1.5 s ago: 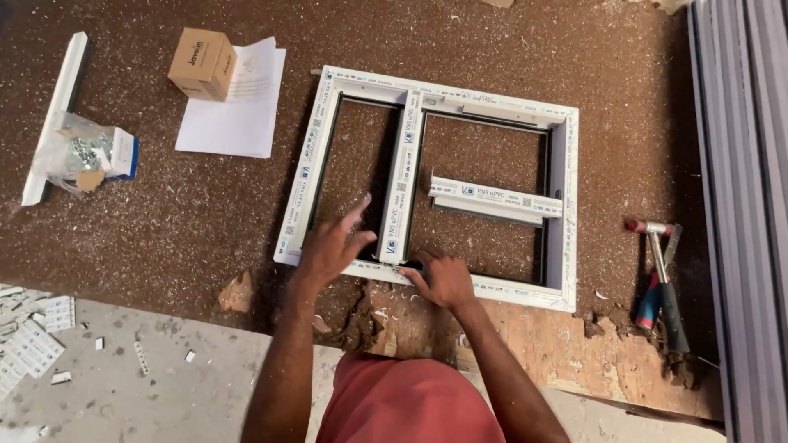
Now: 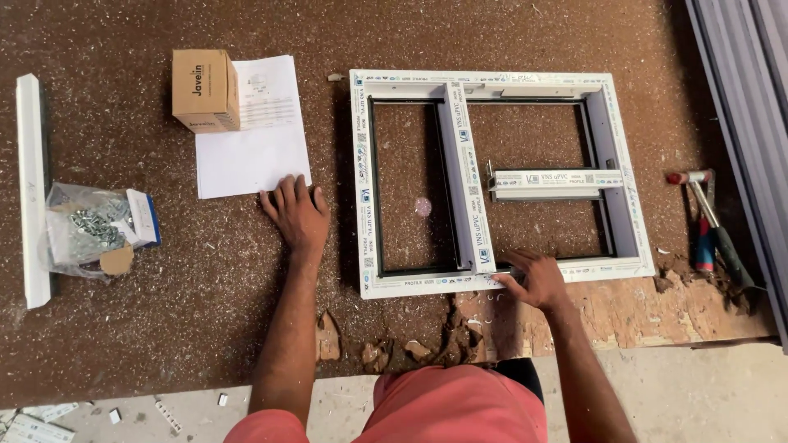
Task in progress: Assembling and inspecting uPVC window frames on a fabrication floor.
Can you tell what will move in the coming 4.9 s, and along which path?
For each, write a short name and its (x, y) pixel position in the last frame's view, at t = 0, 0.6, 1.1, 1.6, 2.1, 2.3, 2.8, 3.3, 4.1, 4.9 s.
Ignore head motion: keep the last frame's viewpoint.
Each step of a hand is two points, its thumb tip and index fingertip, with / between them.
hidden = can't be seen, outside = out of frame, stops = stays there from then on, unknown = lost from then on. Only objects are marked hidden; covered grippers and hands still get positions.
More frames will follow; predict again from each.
left hand: (318, 189)/(300, 179) (302, 171)/(287, 148) (312, 167)/(301, 151) (316, 169)/(305, 156) (319, 172)/(308, 156) (321, 170)/(312, 156) (323, 176)/(322, 163) (323, 179)/(323, 164) (330, 181)/(328, 166) (331, 179)/(329, 168)
right hand: (495, 276)/(504, 257) (504, 278)/(510, 262) (504, 284)/(513, 268) (507, 279)/(518, 262) (507, 278)/(517, 256) (505, 276)/(516, 256) (508, 266)/(518, 249) (503, 275)/(514, 257) (502, 275)/(516, 261) (505, 280)/(518, 267)

